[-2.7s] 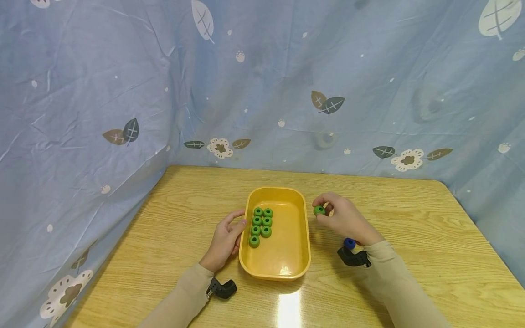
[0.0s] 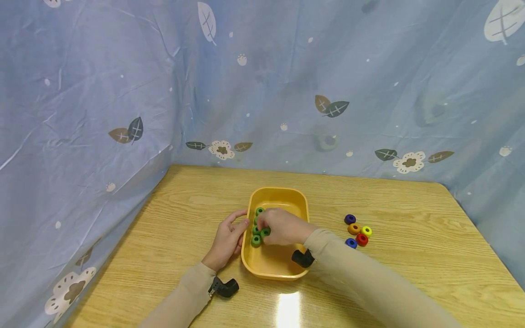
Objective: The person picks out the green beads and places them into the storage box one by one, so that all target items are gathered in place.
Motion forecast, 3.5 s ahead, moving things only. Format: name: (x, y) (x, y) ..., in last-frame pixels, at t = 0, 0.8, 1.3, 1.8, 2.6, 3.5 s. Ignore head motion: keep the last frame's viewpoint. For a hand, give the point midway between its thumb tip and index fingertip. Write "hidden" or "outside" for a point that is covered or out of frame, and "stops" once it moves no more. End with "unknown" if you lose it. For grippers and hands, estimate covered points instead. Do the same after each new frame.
right hand: (264, 238) (265, 243) (266, 241) (265, 227) (301, 204) (328, 192)

